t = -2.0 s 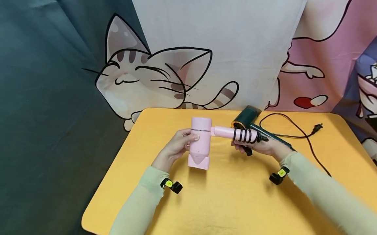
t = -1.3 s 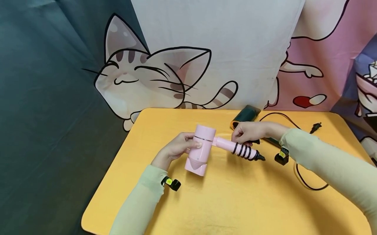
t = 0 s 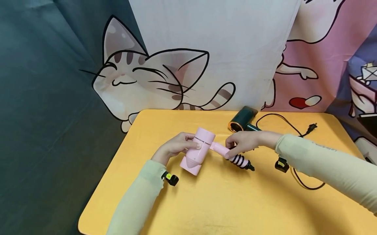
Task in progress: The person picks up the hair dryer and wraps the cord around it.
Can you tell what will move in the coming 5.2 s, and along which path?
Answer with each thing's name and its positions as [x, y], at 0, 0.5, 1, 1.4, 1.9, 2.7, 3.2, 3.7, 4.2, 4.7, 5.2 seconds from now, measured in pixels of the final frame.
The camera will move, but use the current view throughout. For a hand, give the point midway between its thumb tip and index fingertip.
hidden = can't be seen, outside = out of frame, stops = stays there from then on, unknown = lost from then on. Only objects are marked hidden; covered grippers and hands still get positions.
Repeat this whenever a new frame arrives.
pink hair dryer: [208, 146] [209, 145] [212, 143] [215, 139] [220, 120] [204, 119] [201, 118] stops
left hand: [200, 144] [203, 143] [205, 141] [205, 133] [188, 128] [175, 144] [174, 145] [175, 145] [177, 144] [181, 142] [189, 139]
right hand: [229, 156] [231, 157] [232, 157] [232, 154] [227, 139] [206, 133] [201, 131] [200, 134] [202, 133] [220, 129] [243, 130]

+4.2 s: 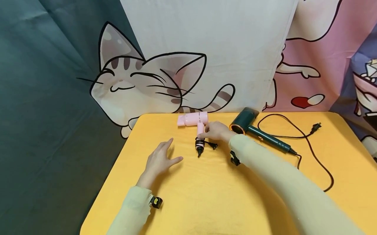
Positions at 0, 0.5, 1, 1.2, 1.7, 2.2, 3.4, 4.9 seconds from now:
dark green hair dryer: [248, 127] [248, 127] [248, 127] [248, 127] [249, 128] [248, 127] [240, 130] [218, 135]
left hand: [177, 149] [181, 146] [189, 143] [193, 141] [202, 139] [211, 137] [218, 127] [212, 128]
right hand: [202, 136] [220, 132] [244, 133] [252, 132] [264, 136] [267, 139] [266, 136] [247, 139]

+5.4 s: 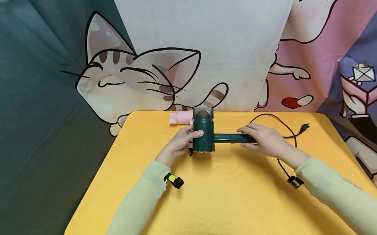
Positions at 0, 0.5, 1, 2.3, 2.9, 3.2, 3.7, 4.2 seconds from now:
dark green hair dryer: [213, 137] [203, 134] [198, 134] [201, 132] [200, 143] [199, 142] [196, 136] [194, 133]
left hand: [202, 129] [191, 128] [187, 129] [188, 127] [189, 135] [188, 135] [184, 131] [182, 128]
right hand: [240, 139] [253, 133] [260, 140] [241, 149] [251, 136] [250, 134] [245, 138] [242, 143]

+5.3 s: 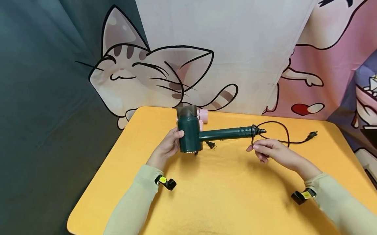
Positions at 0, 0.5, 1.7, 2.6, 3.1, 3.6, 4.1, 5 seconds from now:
dark green hair dryer: [199, 135] [202, 141] [202, 139] [201, 135] [203, 134] [204, 137] [206, 142] [208, 139]
left hand: [188, 129] [192, 134] [191, 132] [189, 128] [191, 128] [193, 132] [195, 136] [197, 131]
right hand: [253, 150] [262, 145] [251, 147] [244, 150] [242, 150] [248, 150] [255, 148] [252, 131]

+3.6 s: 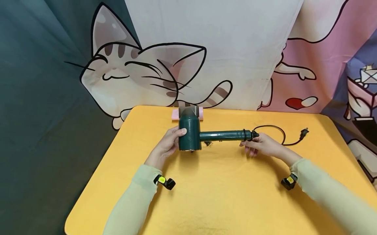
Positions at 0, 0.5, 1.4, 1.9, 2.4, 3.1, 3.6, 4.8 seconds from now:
left hand: [188, 130] [191, 134] [192, 128] [193, 127] [193, 126] [191, 124] [191, 122] [191, 131]
right hand: [243, 146] [250, 144] [247, 127] [247, 127] [246, 137] [246, 143] [242, 144] [249, 140]

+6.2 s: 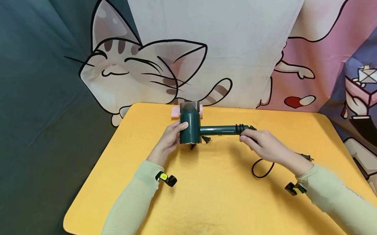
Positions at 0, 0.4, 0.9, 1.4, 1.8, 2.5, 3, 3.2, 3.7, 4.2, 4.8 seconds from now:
dark green hair dryer: [200, 129] [202, 129] [202, 127] [200, 125] [202, 130] [203, 138] [204, 139] [204, 137] [204, 133] stops
left hand: [188, 122] [189, 122] [189, 120] [187, 119] [189, 122] [192, 130] [194, 131] [193, 129] [192, 125] stops
right hand: [242, 141] [242, 145] [239, 147] [239, 151] [243, 144] [243, 133] [239, 134] [239, 133] [241, 138] [240, 145] [235, 149]

